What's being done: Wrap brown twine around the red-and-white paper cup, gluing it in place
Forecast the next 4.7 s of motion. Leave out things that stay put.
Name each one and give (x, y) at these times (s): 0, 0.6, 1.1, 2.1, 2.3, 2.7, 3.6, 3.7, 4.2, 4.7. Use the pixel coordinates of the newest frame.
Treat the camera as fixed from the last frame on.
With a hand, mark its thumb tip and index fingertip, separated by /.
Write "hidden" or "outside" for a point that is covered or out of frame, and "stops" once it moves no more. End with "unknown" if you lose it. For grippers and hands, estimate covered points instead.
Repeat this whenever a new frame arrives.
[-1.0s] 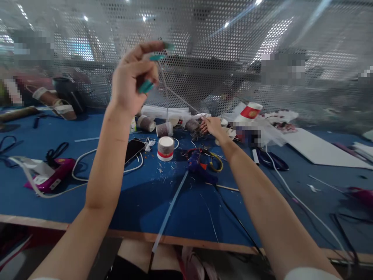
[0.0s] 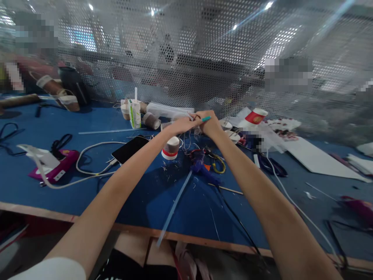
length of brown twine: (189, 134) (193, 127) (190, 131) (169, 148) (162, 156) (165, 183) (170, 179) (170, 181) (172, 176) (175, 176)
right hand: (190, 115)/(193, 122) (200, 119)/(199, 125) (214, 112)/(216, 112) (177, 168)/(181, 173) (166, 187)/(171, 176) (185, 165)/(185, 160) (180, 172)/(191, 172) (179, 175)/(189, 162) (176, 157)/(176, 165) (192, 169)/(193, 167)

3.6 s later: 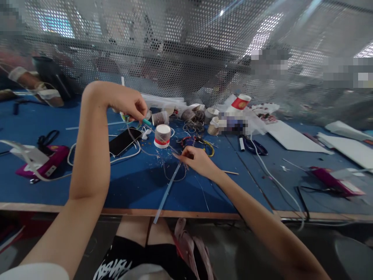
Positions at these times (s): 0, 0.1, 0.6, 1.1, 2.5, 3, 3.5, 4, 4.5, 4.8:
twine-wrapped red-and-white paper cup: (162, 136) (162, 136) (162, 136) (162, 136) (162, 136) (162, 136) (162, 136) (165, 137) (169, 136) (173, 139)
blue hot glue gun: (188, 144) (188, 144) (188, 144) (188, 144) (202, 139) (212, 134) (200, 146) (202, 146) (202, 144) (204, 142)
left hand: (148, 125)/(138, 125) (150, 125)/(137, 125) (172, 135)/(166, 141) (153, 149)/(146, 155) (142, 114)/(140, 116) (162, 140)/(157, 141) (166, 146)/(159, 129) (169, 143)/(160, 124) (170, 147)/(164, 122) (172, 152)/(173, 129)
right hand: (173, 157)/(183, 157) (172, 160)/(181, 148) (168, 143)/(169, 151) (183, 153)/(185, 152) (203, 143)/(205, 133) (201, 135)/(203, 136) (187, 148)/(191, 146) (191, 149)/(193, 147) (192, 147)/(194, 146) (193, 146)/(196, 146)

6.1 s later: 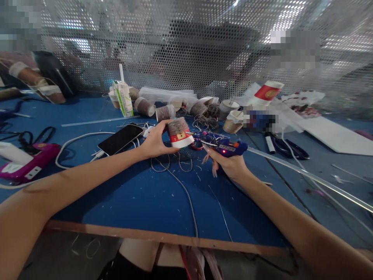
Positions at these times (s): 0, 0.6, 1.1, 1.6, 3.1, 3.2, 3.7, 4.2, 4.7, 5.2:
twine-wrapped red-and-white paper cup: (180, 133) (180, 133) (181, 133) (179, 133) (179, 132) (178, 130) (175, 129) (176, 128) (170, 129) (169, 126)
blue hot glue gun: (223, 145) (225, 143) (225, 144) (226, 143) (221, 134) (219, 139) (210, 140) (230, 157) stops
left hand: (179, 148)/(175, 121) (178, 149)/(175, 120) (178, 149)/(176, 120) (178, 150)/(176, 119) (178, 149)/(174, 118) (178, 146)/(172, 117) (177, 143)/(171, 116) (172, 138)/(182, 121) (165, 137)/(176, 119) (181, 141)/(192, 125)
right hand: (202, 147)/(209, 155) (204, 147)/(212, 160) (203, 149)/(218, 163) (207, 151)/(217, 162) (209, 144)/(223, 136) (207, 148)/(221, 137) (197, 152)/(202, 153) (183, 158)/(187, 163) (184, 165)/(182, 167) (200, 135)/(198, 150)

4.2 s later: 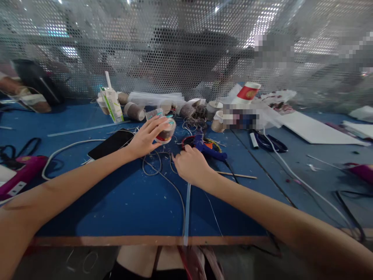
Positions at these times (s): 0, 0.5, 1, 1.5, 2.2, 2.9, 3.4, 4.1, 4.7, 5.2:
left hand: (163, 141)/(170, 124) (156, 140)/(165, 123) (170, 143)/(179, 127) (180, 150)/(175, 159) (177, 144)/(168, 151) (172, 135)/(159, 114) (161, 140)/(156, 117) (164, 149)/(169, 125) (163, 148)/(167, 122) (163, 148)/(170, 125)
right hand: (175, 160)/(179, 164) (176, 166)/(174, 169) (186, 137)/(186, 151) (178, 143)/(181, 155) (179, 144)/(183, 149) (182, 135)/(184, 148) (184, 135)/(186, 146) (178, 141)/(182, 151) (176, 140)/(180, 150) (173, 143)/(175, 151)

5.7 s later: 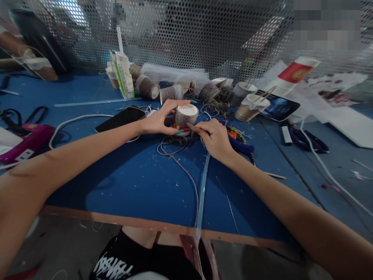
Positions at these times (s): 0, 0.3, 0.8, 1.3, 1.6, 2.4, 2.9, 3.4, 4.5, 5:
left hand: (178, 133)/(190, 103) (179, 131)/(191, 100) (180, 134)/(190, 102) (180, 137)/(190, 100) (180, 133)/(189, 101) (180, 133)/(189, 102) (181, 133)/(192, 102) (182, 132)/(192, 111) (183, 138)/(192, 106) (183, 136)/(193, 102)
right hand: (191, 125)/(192, 136) (190, 125)/(192, 136) (190, 125)/(191, 137) (190, 125)/(193, 138) (189, 126)/(193, 139) (190, 134)/(193, 135) (196, 133)/(196, 139) (194, 131)/(195, 138) (197, 136)/(196, 139) (210, 136)/(237, 91)

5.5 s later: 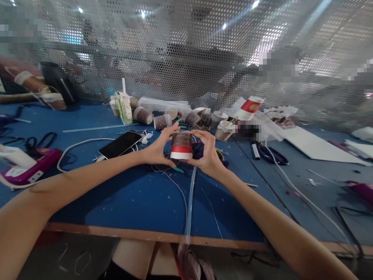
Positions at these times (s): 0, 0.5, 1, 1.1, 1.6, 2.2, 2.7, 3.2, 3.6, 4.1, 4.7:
twine-wrapped red-and-white paper cup: (182, 145) (169, 129) (162, 124) (165, 126) (173, 132) (173, 134) (175, 138) stops
blue hot glue gun: (199, 151) (199, 151) (199, 151) (199, 151) (203, 151) (204, 144) (196, 158) (194, 159) (194, 159) (197, 158) (203, 158)
length of brown twine: (168, 173) (167, 166) (163, 168) (163, 168) (163, 168) (164, 170) stops
left hand: (176, 167)/(180, 124) (172, 141)/(158, 119) (167, 137)/(147, 118) (170, 140)/(152, 119) (174, 148)/(162, 121) (171, 143)/(168, 122) (174, 148)/(174, 124) (175, 148)/(175, 126) (175, 148)/(175, 126) (174, 147)/(173, 125) (175, 147)/(168, 125)
right hand: (180, 159)/(191, 130) (198, 145)/(198, 139) (196, 147)/(214, 150) (199, 144)/(212, 143) (210, 160)/(209, 150) (197, 150)/(205, 151) (191, 159)/(202, 163) (195, 162)/(203, 165) (196, 162)/(204, 165) (196, 161)/(204, 165) (199, 160)/(208, 164)

